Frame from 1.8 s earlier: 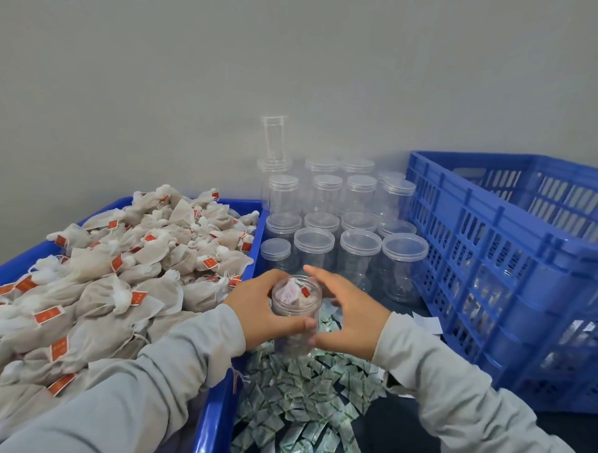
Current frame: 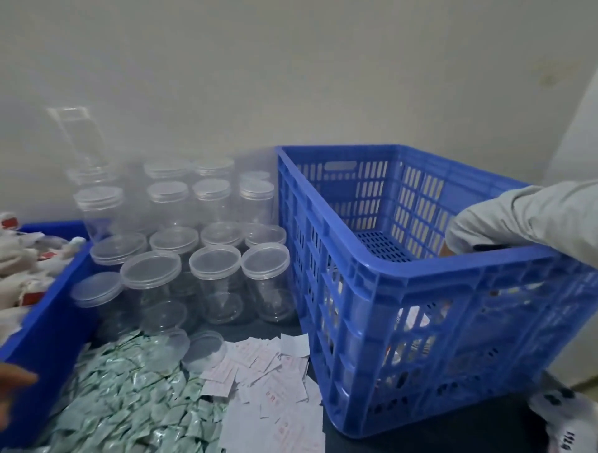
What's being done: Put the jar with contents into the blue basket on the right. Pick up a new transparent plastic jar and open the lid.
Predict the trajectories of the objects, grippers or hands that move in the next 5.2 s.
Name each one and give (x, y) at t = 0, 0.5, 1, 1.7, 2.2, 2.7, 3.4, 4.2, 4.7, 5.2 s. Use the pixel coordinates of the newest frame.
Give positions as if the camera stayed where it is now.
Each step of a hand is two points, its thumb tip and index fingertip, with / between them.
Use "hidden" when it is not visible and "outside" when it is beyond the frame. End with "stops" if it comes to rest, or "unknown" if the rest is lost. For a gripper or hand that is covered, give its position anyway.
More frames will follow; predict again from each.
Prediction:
large clear plastic jar: (157, 301) (157, 301) (157, 301) (155, 303) (44, 324) outside (62, 431) outside outside (158, 335)
large clear lid: (150, 268) (150, 268) (150, 268) (148, 266) (55, 264) outside (61, 363) (215, 332) (176, 379) (176, 379)

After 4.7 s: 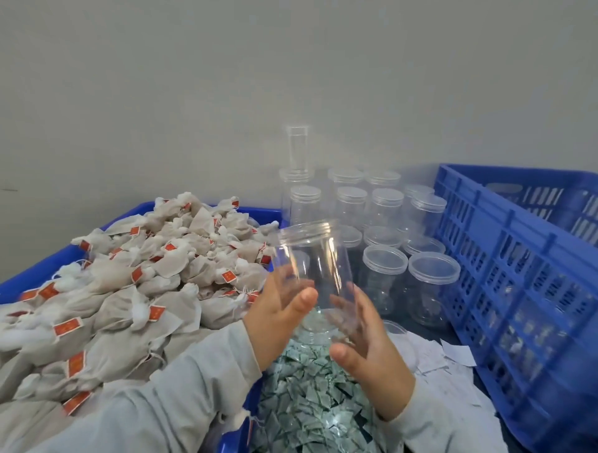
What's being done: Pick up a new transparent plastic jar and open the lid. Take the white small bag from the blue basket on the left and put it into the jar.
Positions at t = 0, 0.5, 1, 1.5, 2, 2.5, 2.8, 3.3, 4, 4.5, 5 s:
large clear plastic jar: (316, 280) (356, 308) (335, 312) (317, 322) (315, 325) (323, 323) (317, 325) stops
white cloth sachet: hidden hidden hidden (202, 212) (316, 342) (326, 352) (321, 353) (319, 359) stops
white cloth sachet: hidden hidden hidden hidden hidden (234, 306) (233, 257) (316, 334) stops
left hand: (323, 299)/(314, 262) (349, 343)/(329, 274) (195, 242)/(186, 226) (198, 213)/(203, 212) (268, 250)/(264, 247) (233, 319)/(234, 291) (238, 244)/(227, 250) (267, 251)/(268, 253) (224, 307)/(233, 281) (235, 302)/(236, 292) (220, 244)/(221, 248)
right hand: (322, 359)/(339, 285) (430, 417)/(390, 390) (374, 348)/(326, 299) (346, 326)/(313, 311) (342, 324)/(310, 315) (353, 325)/(320, 313) (348, 326)/(318, 316) (343, 334)/(306, 320) (352, 338)/(314, 321) stops

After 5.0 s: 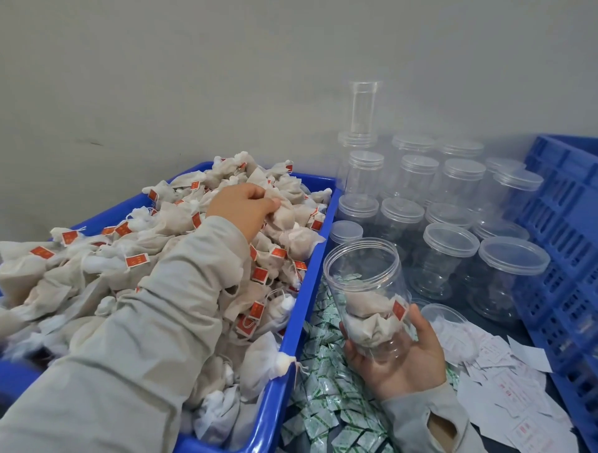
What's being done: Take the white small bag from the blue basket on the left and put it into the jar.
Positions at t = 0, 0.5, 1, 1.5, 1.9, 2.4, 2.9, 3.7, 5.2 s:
large clear plastic jar: (369, 299) (367, 301) (360, 302) (358, 305) (360, 305) (356, 305) (357, 306) (368, 301) (357, 305)
white cloth sachet: (372, 330) (370, 331) (362, 332) (362, 336) (363, 337) (360, 338) hidden hidden hidden
white cloth sachet: (278, 215) (291, 172) (339, 248) (353, 306) (355, 307) (352, 309) hidden hidden hidden
white cloth sachet: (301, 242) (301, 242) (301, 242) (309, 281) (308, 279) (337, 252) (359, 319) (368, 312) hidden
left hand: (277, 200)/(277, 205) (277, 163)/(287, 164) (337, 236)/(346, 229) (307, 258)/(325, 241) (308, 269)/(321, 258) (322, 241)/(342, 232) (330, 254)/(354, 233) (245, 252)/(250, 239) (356, 267)/(357, 263)
right hand: (413, 316)/(371, 293) (406, 313)/(357, 288) (395, 313)/(348, 292) (389, 307)/(356, 292) (391, 310)/(348, 293) (400, 323)/(349, 290) (397, 324)/(350, 290) (406, 318)/(352, 300) (396, 320)/(351, 295)

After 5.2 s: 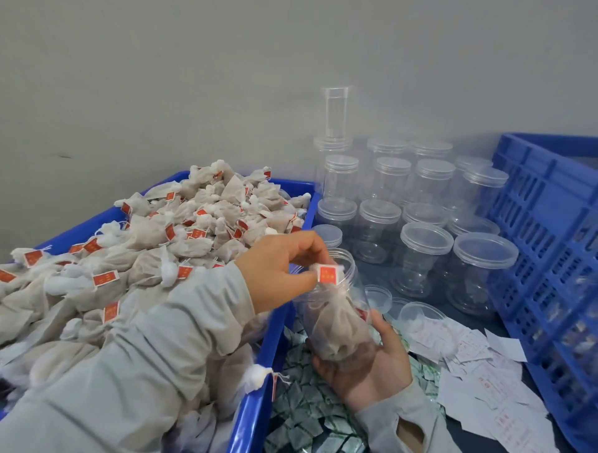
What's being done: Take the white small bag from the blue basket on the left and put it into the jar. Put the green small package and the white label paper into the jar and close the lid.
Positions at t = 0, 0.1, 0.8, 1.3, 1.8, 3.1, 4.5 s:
large clear plastic jar: (335, 310) (336, 310) (346, 283) (344, 282) (349, 295) (364, 326) (360, 320)
white cloth sachet: (335, 308) (337, 310) (353, 279) (353, 286) (356, 293) (372, 319) (364, 314)
small green packet: hidden hidden hidden hidden (409, 378) (365, 313) hidden
white label paper: hidden hidden hidden hidden hidden (457, 393) (361, 304)
left hand: (330, 272)/(331, 268) (340, 275)/(345, 268) (365, 280)/(355, 241) (362, 288)/(344, 239) (373, 315)/(352, 247) (386, 360)/(370, 272) (384, 347)/(366, 269)
right hand: (372, 323)/(329, 300) (373, 320)/(332, 302) (397, 285)/(333, 282) (437, 384)/(427, 360) (404, 365)/(404, 364) (439, 398)/(443, 376) (439, 326)/(444, 297)

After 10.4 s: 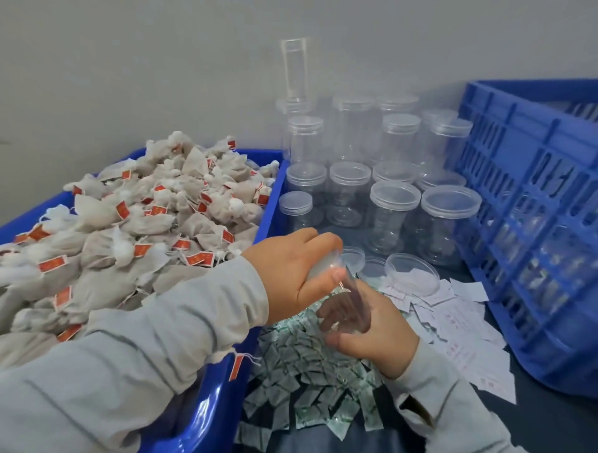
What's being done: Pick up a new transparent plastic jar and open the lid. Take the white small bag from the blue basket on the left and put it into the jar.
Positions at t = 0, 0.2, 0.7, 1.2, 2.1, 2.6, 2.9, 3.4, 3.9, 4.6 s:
small clear plastic jar: (340, 299) (342, 291) (375, 323) (374, 264) (340, 272) (313, 291) (315, 292) (314, 291) (316, 297) (326, 289)
small clear lid: (322, 266) (322, 256) (348, 270) (298, 228) (329, 246) (344, 254) stops
white cloth sachet: hidden hidden hidden hidden hidden hidden (217, 229) (219, 197) (303, 256) (326, 287)
left hand: (344, 269)/(341, 244) (344, 254)/(319, 252) (367, 292)/(385, 234) (321, 216)/(295, 225) (204, 190)/(209, 180) (221, 236)/(226, 225) (214, 227)/(217, 214) (208, 170)/(216, 182) (298, 228)/(302, 237) (215, 208)/(227, 205)
right hand: (318, 343)/(320, 278) (317, 315)/(338, 258) (372, 325)/(318, 302) (354, 289)/(389, 235) (325, 289)/(346, 257) (293, 325)/(317, 272) (303, 326)/(320, 275) (296, 325)/(317, 275) (295, 331)/(320, 275) (305, 322)/(331, 277)

